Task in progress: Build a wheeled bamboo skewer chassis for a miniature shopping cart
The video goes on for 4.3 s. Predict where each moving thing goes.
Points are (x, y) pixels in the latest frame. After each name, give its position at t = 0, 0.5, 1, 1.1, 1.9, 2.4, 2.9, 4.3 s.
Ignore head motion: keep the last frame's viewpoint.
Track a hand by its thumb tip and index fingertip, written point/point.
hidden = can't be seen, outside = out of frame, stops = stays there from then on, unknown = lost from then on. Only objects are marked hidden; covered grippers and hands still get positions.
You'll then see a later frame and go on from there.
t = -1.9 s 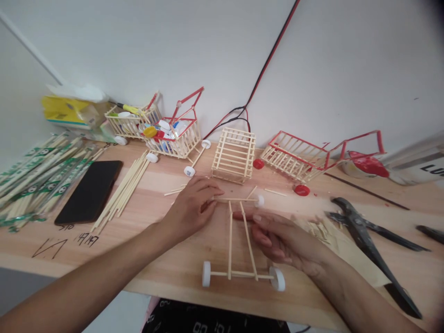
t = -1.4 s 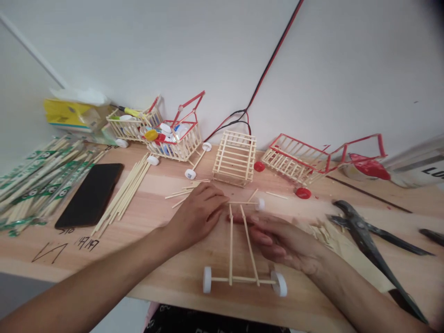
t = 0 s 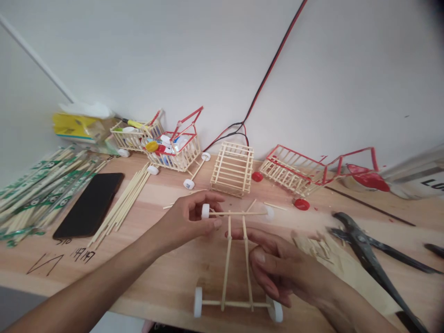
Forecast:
bamboo skewer chassis with white wheels: (237, 257) (235, 261) (229, 261) (228, 262) (229, 267) (228, 265) (228, 265) (230, 261)
left hand: (223, 222)/(225, 202) (226, 222)/(222, 217) (219, 218)/(217, 215) (218, 218)/(216, 215) (213, 223)/(221, 211) (214, 221)/(222, 212) (214, 220)/(221, 213) (208, 219)/(216, 209)
right hand: (251, 253)/(228, 234) (254, 263)/(226, 239) (256, 262)/(241, 262) (263, 254)/(255, 254) (248, 226)/(243, 213) (249, 224)/(242, 217) (248, 223)/(241, 217) (246, 221)/(242, 220)

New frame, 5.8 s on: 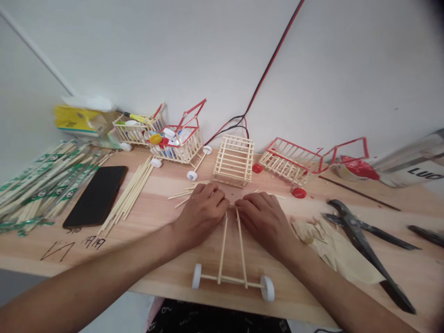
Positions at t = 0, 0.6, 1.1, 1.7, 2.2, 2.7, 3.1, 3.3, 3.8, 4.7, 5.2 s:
left hand: (225, 208)/(223, 209) (226, 209)/(223, 209) (227, 209)/(223, 210) (216, 206)/(228, 204) (198, 196)/(206, 192) (184, 195)/(194, 190) (184, 195)/(193, 189) (182, 193)/(191, 188) (179, 192)/(189, 186) (181, 191)/(186, 190) (181, 192)/(188, 190)
right hand: (241, 210)/(237, 211) (242, 210)/(234, 203) (241, 210)/(235, 205) (256, 212)/(246, 204) (264, 201)/(269, 206) (288, 188)/(287, 204) (277, 193)/(279, 199) (280, 190)/(285, 208) (280, 190)/(284, 206) (289, 187)/(294, 203) (287, 191)/(292, 206)

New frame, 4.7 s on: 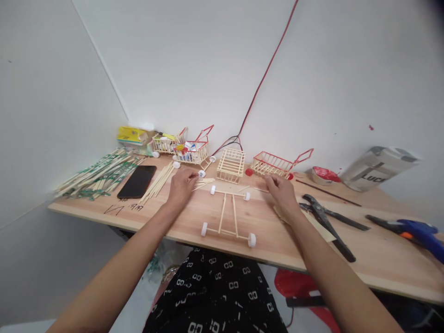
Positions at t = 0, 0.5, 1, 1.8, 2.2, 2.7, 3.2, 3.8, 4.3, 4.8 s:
left hand: (196, 178)/(199, 177) (196, 178)/(200, 178) (199, 175)/(199, 180) (195, 178)/(200, 175) (207, 185)/(211, 181) (219, 196)/(223, 190) (223, 195)/(223, 193) stops
right hand: (266, 177)/(271, 188) (266, 180)/(270, 191) (263, 178)/(268, 190) (263, 179)/(267, 189) (255, 183)/(255, 184) (238, 198)/(237, 191) (235, 196)/(234, 194) stops

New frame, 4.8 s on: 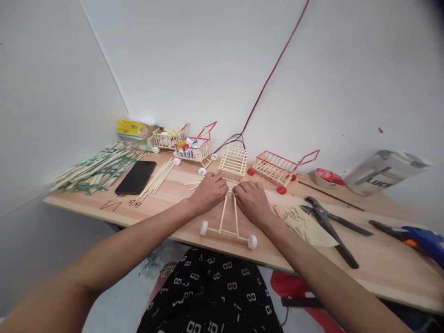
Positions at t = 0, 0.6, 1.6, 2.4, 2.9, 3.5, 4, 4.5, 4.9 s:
left hand: (226, 191)/(223, 193) (226, 191)/(223, 193) (225, 191)/(224, 192) (209, 191)/(219, 182) (211, 190)/(219, 187) stops
right hand: (235, 194)/(237, 195) (235, 194)/(237, 195) (236, 194)/(236, 194) (245, 193)/(238, 191) (244, 193)/(236, 191) (248, 186)/(243, 184) (245, 191)/(245, 189) (245, 190)/(248, 193) (251, 184)/(255, 193)

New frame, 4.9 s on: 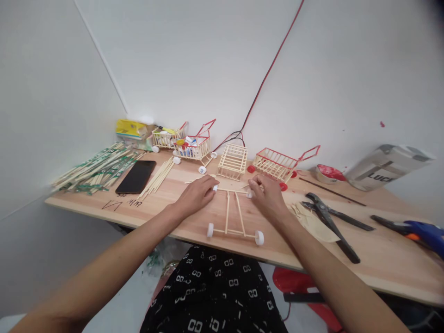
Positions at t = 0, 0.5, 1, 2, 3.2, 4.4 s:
bamboo skewer chassis with white wheels: (234, 212) (234, 212) (234, 212) (234, 212) (237, 199) (239, 191)
left hand: (212, 190)/(221, 186) (206, 184)/(213, 176) (203, 183)/(211, 175) (209, 186)/(214, 181) (238, 191)/(237, 191) (231, 196)/(229, 195)
right hand: (251, 181)/(255, 190) (257, 179)/(258, 183) (258, 178)/(259, 183) (260, 177)/(266, 190) (243, 198)/(242, 201) (243, 201)/(239, 194)

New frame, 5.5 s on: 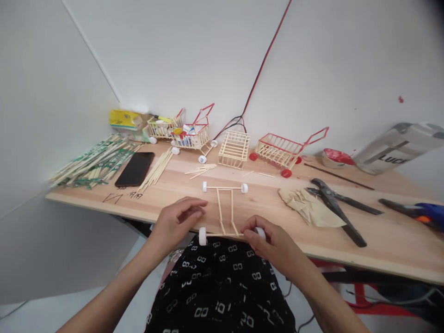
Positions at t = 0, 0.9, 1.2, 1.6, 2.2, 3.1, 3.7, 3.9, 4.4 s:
bamboo skewer chassis with white wheels: (226, 212) (230, 191) stops
left hand: (203, 214)/(209, 206) (220, 208)/(221, 209) (225, 210)/(224, 211) (224, 208)/(222, 211) (224, 208)/(222, 212) (219, 204)/(220, 208) (219, 210)/(224, 205) stops
right hand: (243, 231)/(245, 237) (242, 211)/(241, 213) (242, 212)/(241, 213) (240, 211)/(241, 214) (238, 212)/(239, 217) (238, 212)/(238, 216) (237, 216)/(236, 208) (234, 227)/(238, 203) (241, 214)/(246, 204)

